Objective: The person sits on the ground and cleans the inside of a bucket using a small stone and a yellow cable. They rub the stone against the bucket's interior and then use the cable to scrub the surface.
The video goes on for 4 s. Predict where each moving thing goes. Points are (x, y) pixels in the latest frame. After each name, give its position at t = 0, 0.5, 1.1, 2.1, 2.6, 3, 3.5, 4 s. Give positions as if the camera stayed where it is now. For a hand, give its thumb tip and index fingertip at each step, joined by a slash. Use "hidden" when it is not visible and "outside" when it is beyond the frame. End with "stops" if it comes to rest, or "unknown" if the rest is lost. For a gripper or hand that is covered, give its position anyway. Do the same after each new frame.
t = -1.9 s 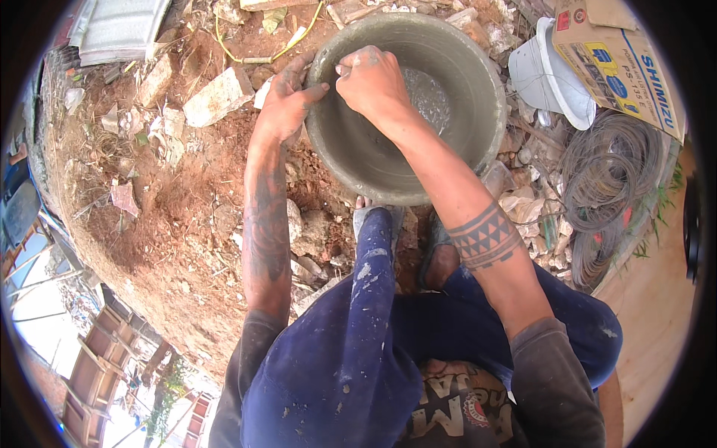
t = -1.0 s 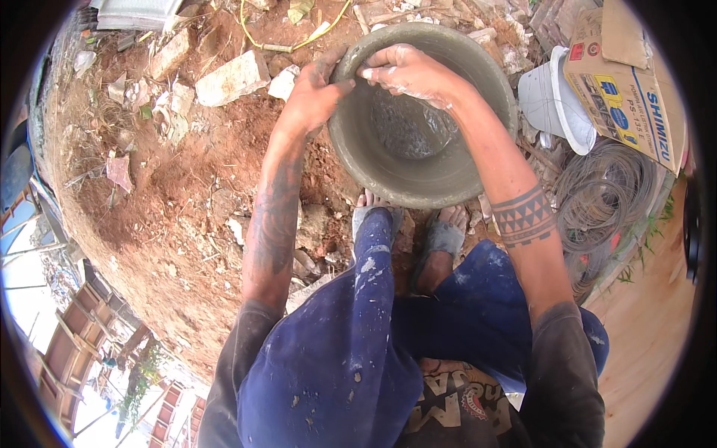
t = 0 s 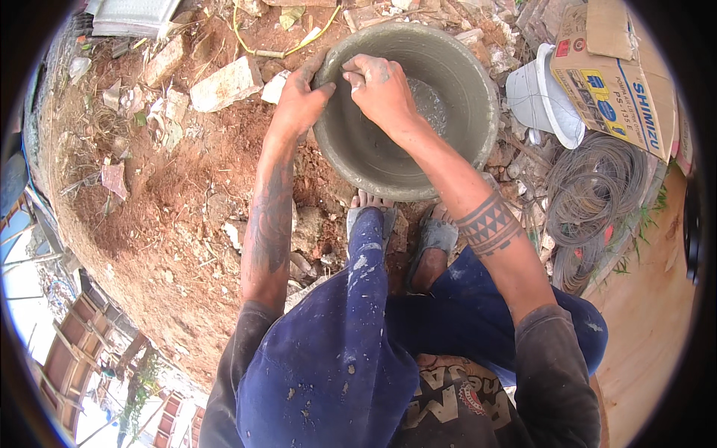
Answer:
grey cement-coated bucket: (406, 112) (385, 105) (372, 100) (415, 111) stops
thin twisted wire piece: (405, 124) (395, 126) (395, 126) (395, 126) (398, 127) (392, 139) (387, 154) (391, 157)
green-handled pincers: hidden (553, 229) (553, 229) (528, 142) (498, 73) (431, 102) (408, 114) (421, 131)
left hand: (335, 83)/(323, 53) (328, 63)/(312, 52) (315, 58)/(295, 53) (353, 94)/(337, 79) (381, 89)/(377, 92) (379, 99)/(387, 101) (369, 101)/(374, 93) (365, 96)/(374, 93)
right hand: (351, 74)/(348, 69) (605, 151)/(589, 134) (513, 234)/(527, 220) (538, 163)/(522, 136) (510, 68)/(477, 53) (429, 109)/(427, 108) (396, 124)/(387, 115) (405, 129)/(402, 131)

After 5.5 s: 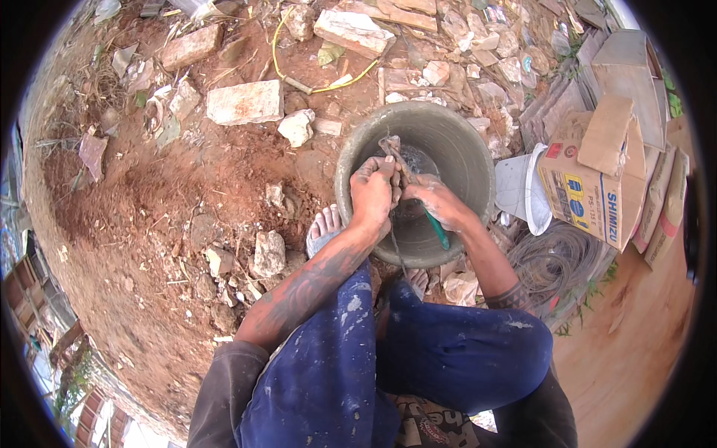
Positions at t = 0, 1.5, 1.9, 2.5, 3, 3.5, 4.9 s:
thin twisted wire piece: (393, 227) (397, 218) (390, 219) (391, 227) (401, 228) (416, 225) (392, 231)
green-handled pincers: (410, 184) (420, 181) (415, 181) (414, 185) (419, 185) (428, 186) (414, 186)
left hand: (390, 159)/(397, 168) (395, 157)/(404, 167) (389, 159)/(398, 165) (390, 160)/(398, 168) (398, 161)/(406, 170) (407, 169)/(406, 171) (396, 166)/(397, 167)
right hand: (406, 191)/(399, 193) (423, 189)/(413, 192) (413, 185)/(408, 191) (405, 195)/(412, 208) (408, 199)/(407, 208) (426, 207)/(418, 215) (411, 205)/(405, 207)

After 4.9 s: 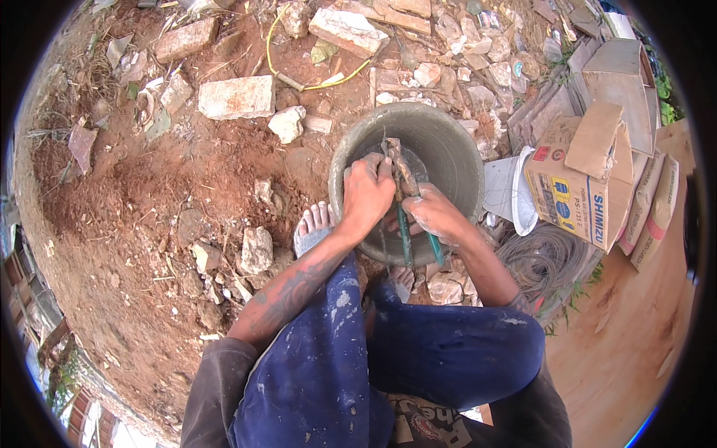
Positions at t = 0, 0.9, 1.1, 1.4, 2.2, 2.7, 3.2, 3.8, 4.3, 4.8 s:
thin twisted wire piece: (381, 228) (377, 229) (376, 229) (373, 231) (366, 227) (360, 207) (365, 216) stops
green-handled pincers: (403, 185) (399, 184) (398, 184) (398, 184) (399, 186) (403, 185) (391, 185) stops
left hand: (387, 164)/(387, 165) (381, 163)/(377, 162) (380, 167)/(373, 167) (380, 170)/(373, 169) (375, 176)/(372, 166) (376, 166)/(369, 163) (373, 158)/(381, 163) (373, 158)/(381, 164) (375, 161)/(384, 157) (371, 161)/(380, 166)
right hand: (400, 204)/(394, 205) (397, 200)/(397, 212) (395, 199)/(397, 212) (395, 201)/(397, 211) (400, 201)/(398, 203) (404, 201)/(392, 208) (391, 205)/(379, 195) (390, 210)/(370, 192) (389, 210)/(377, 200) (389, 210)/(369, 186)

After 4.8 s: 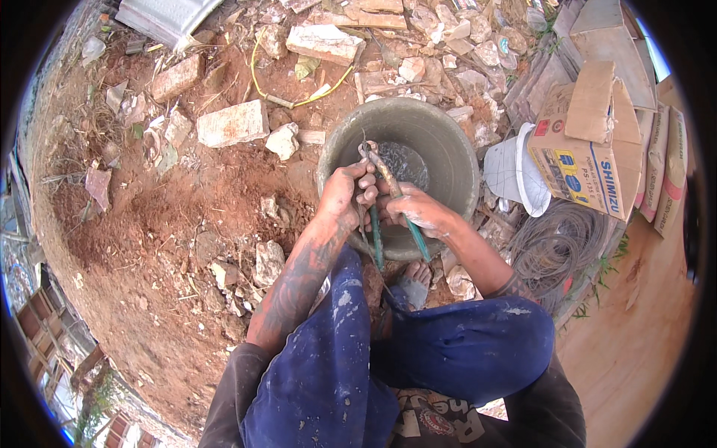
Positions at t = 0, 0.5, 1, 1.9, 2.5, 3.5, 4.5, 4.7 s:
thin twisted wire piece: (362, 224) (359, 224) (368, 223) (358, 184) (355, 178) (381, 196) hidden hidden
green-handled pincers: (383, 189) (382, 190) (391, 189) (490, 261) hidden hidden (485, 266) (485, 266)
left hand: (361, 165)/(369, 168) (361, 166)/(368, 165) (364, 162)/(374, 164) (335, 124)/(343, 124) (338, 116)/(343, 118) (359, 147)/(370, 139) (336, 141)/(337, 104) (336, 141)/(338, 104)
right hand: (385, 210)/(365, 190) (385, 209)/(369, 196) (394, 206)/(379, 207) (482, 283)/(479, 278) (509, 239)/(531, 232) (358, 143)/(358, 147) (366, 134)/(362, 131) (360, 135)/(357, 135)

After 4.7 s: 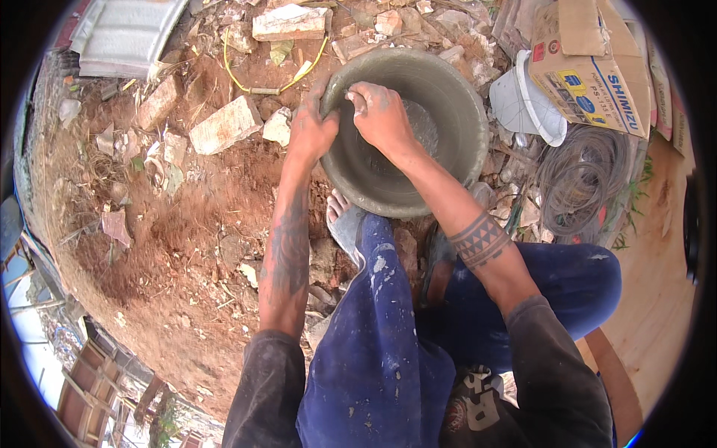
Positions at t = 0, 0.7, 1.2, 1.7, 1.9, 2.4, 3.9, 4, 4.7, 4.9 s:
thin twisted wire piece: hidden hidden hidden (406, 139) (406, 145) hidden (455, 172) (455, 169) (552, 253) (535, 238)

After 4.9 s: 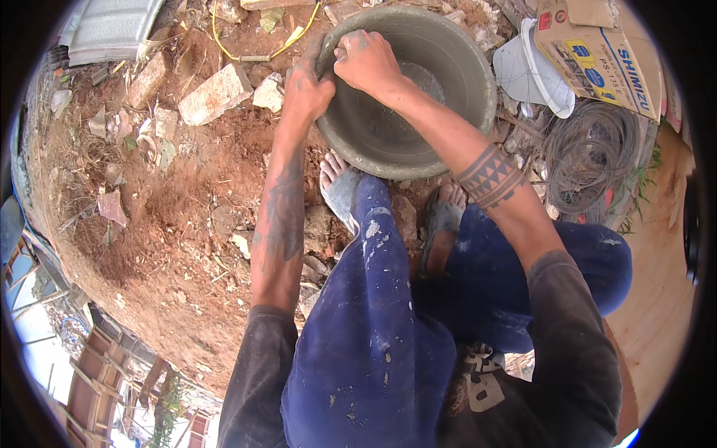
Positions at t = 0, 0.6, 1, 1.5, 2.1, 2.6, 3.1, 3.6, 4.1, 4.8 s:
thin twisted wire piece: (540, 209) (456, 142) (395, 107) (548, 169) (482, 133) (421, 114) (426, 97) (430, 79) hidden hidden
yellow cable handle: (254, 58) (254, 58) (254, 58) (254, 58) (254, 58) (254, 58) (254, 58) (254, 58) (254, 58) (273, 60)
left hand: (326, 73)/(318, 37) (328, 76)/(319, 40) (327, 77)/(316, 40) (330, 78)/(317, 40) (333, 82)/(322, 44) (332, 82)/(318, 47) (332, 81)/(317, 45) (330, 82)/(312, 46) (348, 78)/(339, 63) (354, 81)/(338, 72)
right hand: (341, 57)/(345, 56) (347, 56)/(350, 57) (344, 54)/(343, 61) (343, 65)/(344, 65) (340, 61)/(341, 70) (341, 60)/(341, 70) (342, 65)/(344, 67) (414, 70)/(416, 81) (572, 193)/(572, 195) (249, 50)/(254, 39)

